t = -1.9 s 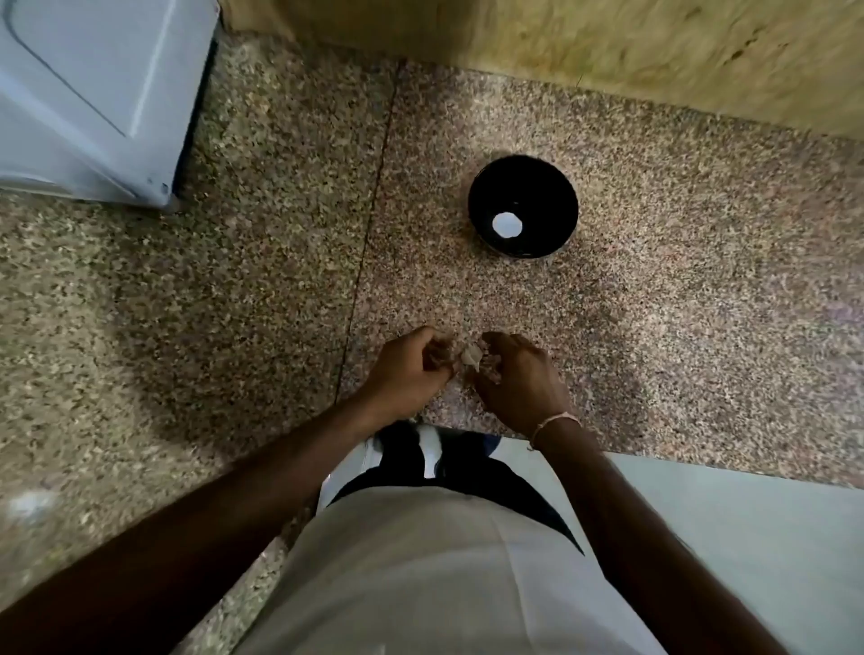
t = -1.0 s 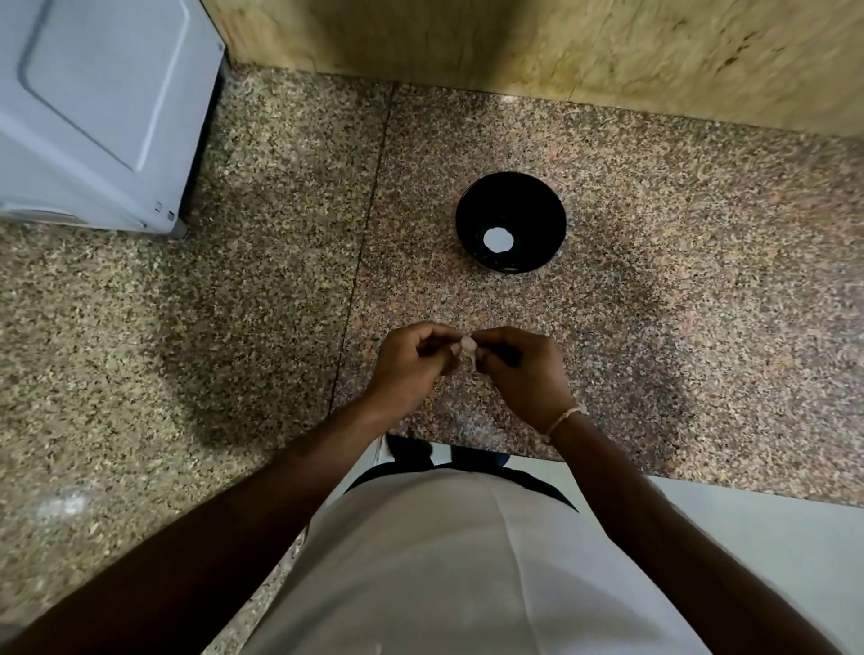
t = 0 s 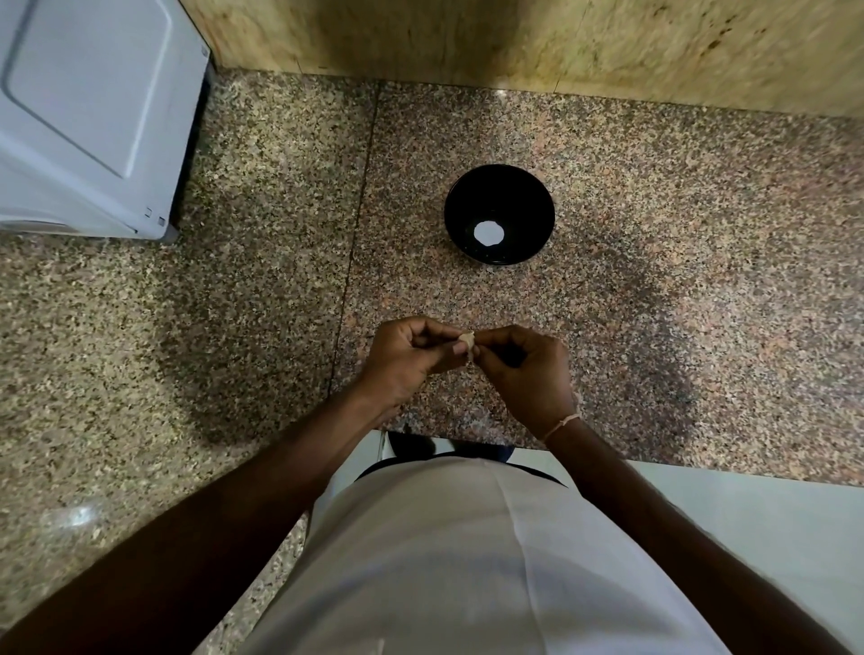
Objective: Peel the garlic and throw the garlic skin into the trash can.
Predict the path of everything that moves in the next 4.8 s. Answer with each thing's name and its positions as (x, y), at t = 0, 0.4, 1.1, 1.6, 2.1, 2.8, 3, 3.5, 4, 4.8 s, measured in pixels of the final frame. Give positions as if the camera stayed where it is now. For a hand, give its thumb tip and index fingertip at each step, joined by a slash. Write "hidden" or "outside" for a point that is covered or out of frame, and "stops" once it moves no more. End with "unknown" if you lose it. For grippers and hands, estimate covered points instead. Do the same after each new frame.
small garlic bulb: (467, 342) (463, 347) (458, 349) (453, 344) (443, 343) (411, 346) stops
left hand: (460, 354)/(457, 340) (458, 360)/(455, 345) (456, 360)/(450, 348) (451, 356)/(445, 343) (443, 354)/(435, 344) (424, 345)/(414, 338) (441, 355)/(440, 358) (458, 358)/(458, 379) (458, 366)/(459, 381) (457, 361)/(452, 378)
right hand: (479, 352)/(479, 340) (473, 355)/(473, 345) (467, 354)/(468, 345) (466, 353)/(465, 340) (462, 343)/(462, 335) (477, 351)/(473, 349) (482, 352)/(475, 349) (482, 357)/(471, 349) (473, 354)/(468, 351) (468, 345)/(465, 353)

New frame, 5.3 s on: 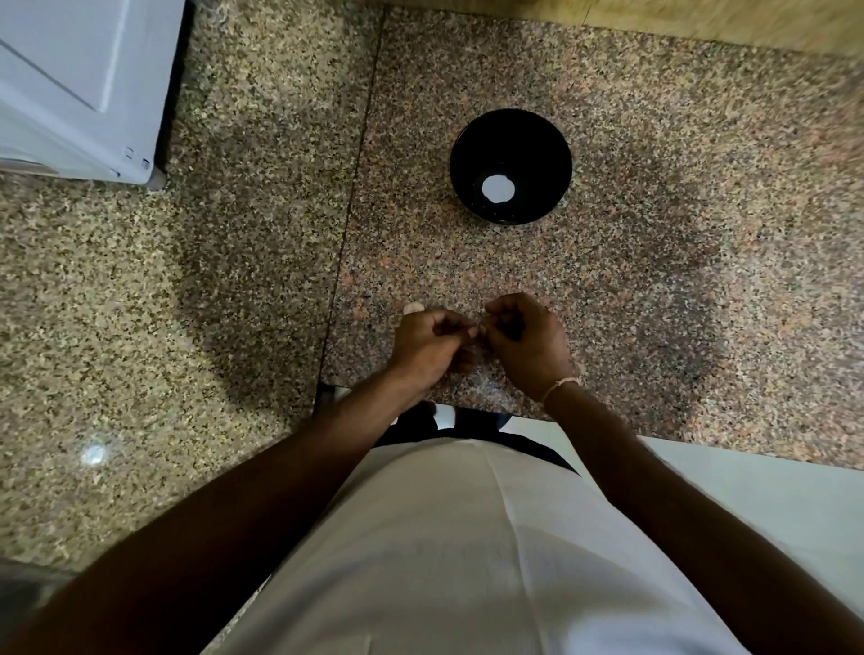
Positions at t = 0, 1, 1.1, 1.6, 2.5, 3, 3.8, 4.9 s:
garlic clove: (481, 328) (471, 328) (473, 329) (472, 322) (480, 321) (497, 317) (490, 320) (486, 320)
right hand: (486, 329)/(491, 313) (486, 334)/(476, 324) (484, 333)/(476, 325) (485, 329)/(477, 319) (491, 326)/(483, 320) (503, 325)/(499, 316) (496, 328)/(494, 320) (493, 323)/(494, 334)

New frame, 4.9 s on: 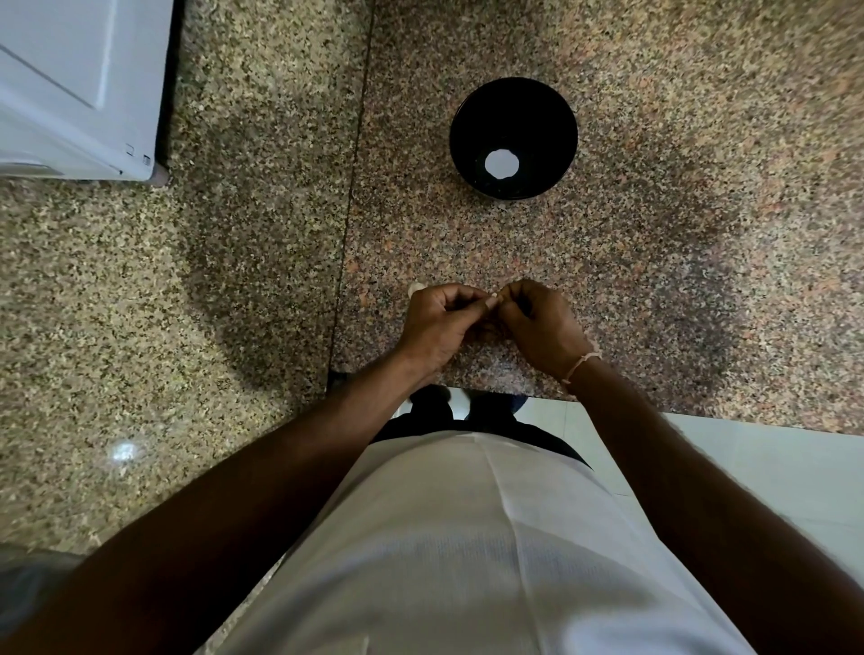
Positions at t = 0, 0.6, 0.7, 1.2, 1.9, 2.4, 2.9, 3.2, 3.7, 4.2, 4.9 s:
garlic clove: (494, 298) (491, 300) (495, 298) (492, 297) (492, 298) (498, 299) (497, 304) (498, 298) (491, 303) (488, 310) (481, 310)
left hand: (489, 305)/(488, 306) (486, 306)/(492, 308) (488, 305)/(492, 307) (484, 301)/(492, 304) (485, 301)/(486, 296) (490, 303)/(490, 300) (487, 305)/(491, 303) (488, 300)/(491, 298) (480, 305)/(484, 301) (479, 313)/(482, 307) (470, 314)/(473, 307)

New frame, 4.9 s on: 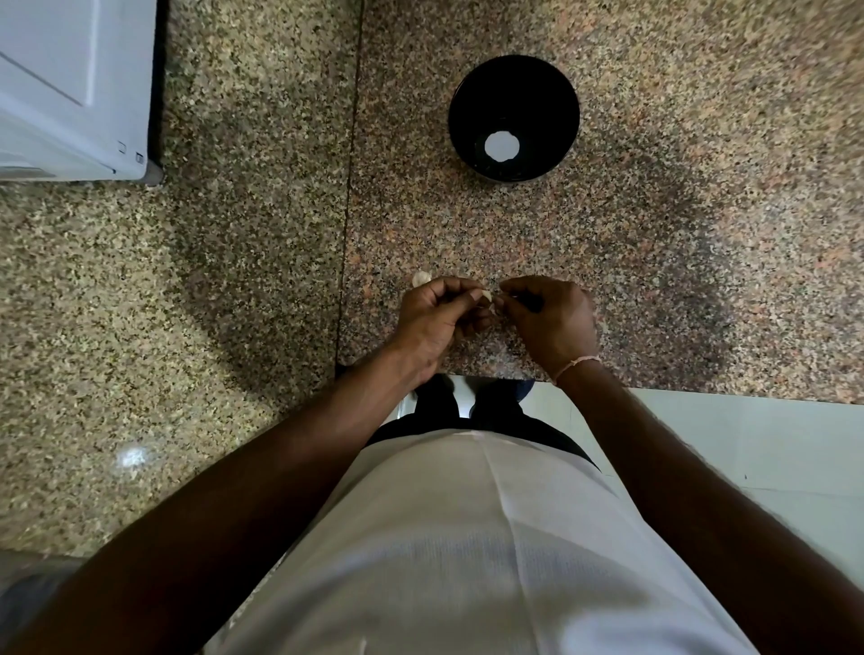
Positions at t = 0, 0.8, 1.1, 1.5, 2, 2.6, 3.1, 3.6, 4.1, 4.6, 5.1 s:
garlic clove: (487, 296) (490, 298) (491, 298) (493, 291) (502, 291) (519, 288) (483, 251) (472, 257) stops
papery garlic skin: hidden hidden hidden (492, 309) (493, 309) hidden hidden hidden hidden (485, 304) (514, 286)
left hand: (477, 301)/(479, 293) (482, 303)/(484, 295) (482, 303)/(488, 298) (480, 294)/(487, 297) (482, 289)/(487, 291) (478, 308)/(479, 305) (463, 292)/(469, 291) (468, 304)/(474, 306) (469, 308)/(477, 301) (466, 316)/(471, 310) (468, 318)/(471, 313)
right hand: (502, 298)/(505, 287) (499, 305)/(500, 294) (503, 308)/(501, 293) (499, 298)/(500, 283) (506, 306)/(507, 286) (519, 288)/(520, 285) (489, 247)/(491, 259) (532, 292)/(527, 284) (528, 305)/(527, 291) (503, 316)/(494, 311) (536, 291)/(531, 285)

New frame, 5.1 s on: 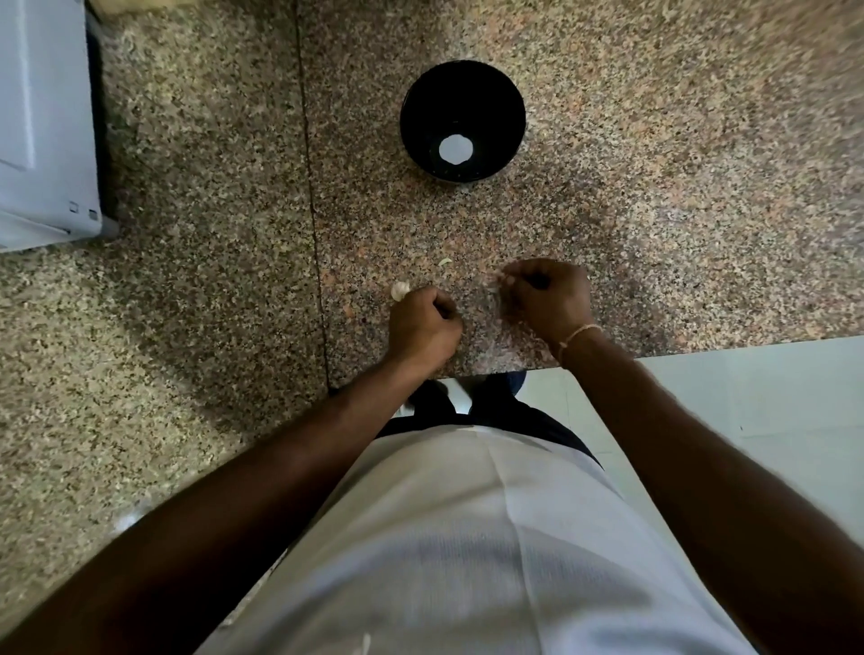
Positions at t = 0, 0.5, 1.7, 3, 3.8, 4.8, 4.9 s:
papery garlic skin: (495, 281) (526, 292) (491, 613) (448, 648) hidden hidden hidden
left hand: (455, 319)/(458, 314) (491, 311)/(496, 307) (502, 630)/(498, 634) outside outside outside outside
right hand: (517, 282)/(511, 277) (533, 305)/(532, 296) (495, 609)/(481, 611) (447, 632)/(446, 647) outside outside outside

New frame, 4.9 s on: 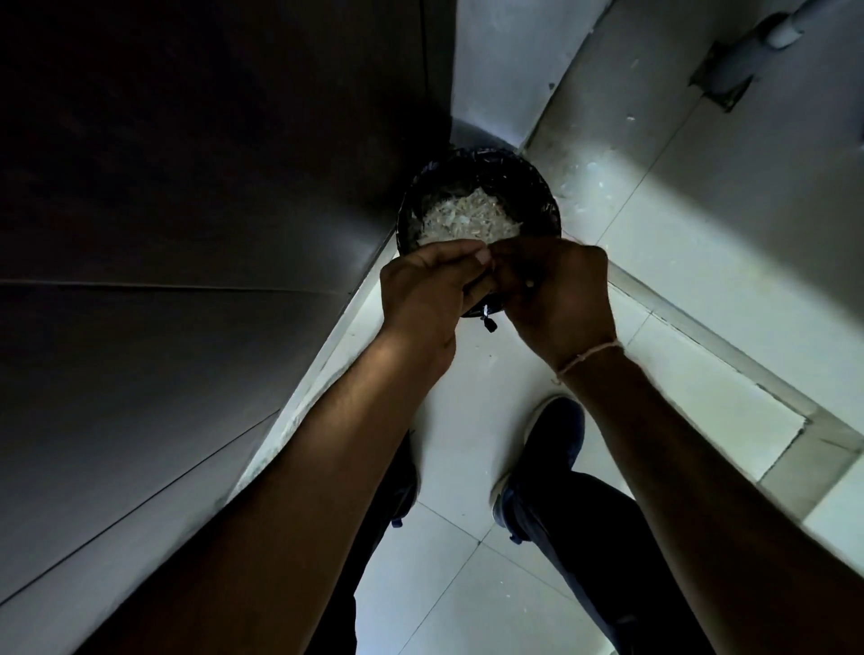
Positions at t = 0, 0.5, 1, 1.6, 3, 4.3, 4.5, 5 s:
left hand: (484, 264)/(482, 255) (501, 304)/(494, 278) unknown
right hand: (510, 249)/(490, 246) (592, 315)/(543, 277) unknown

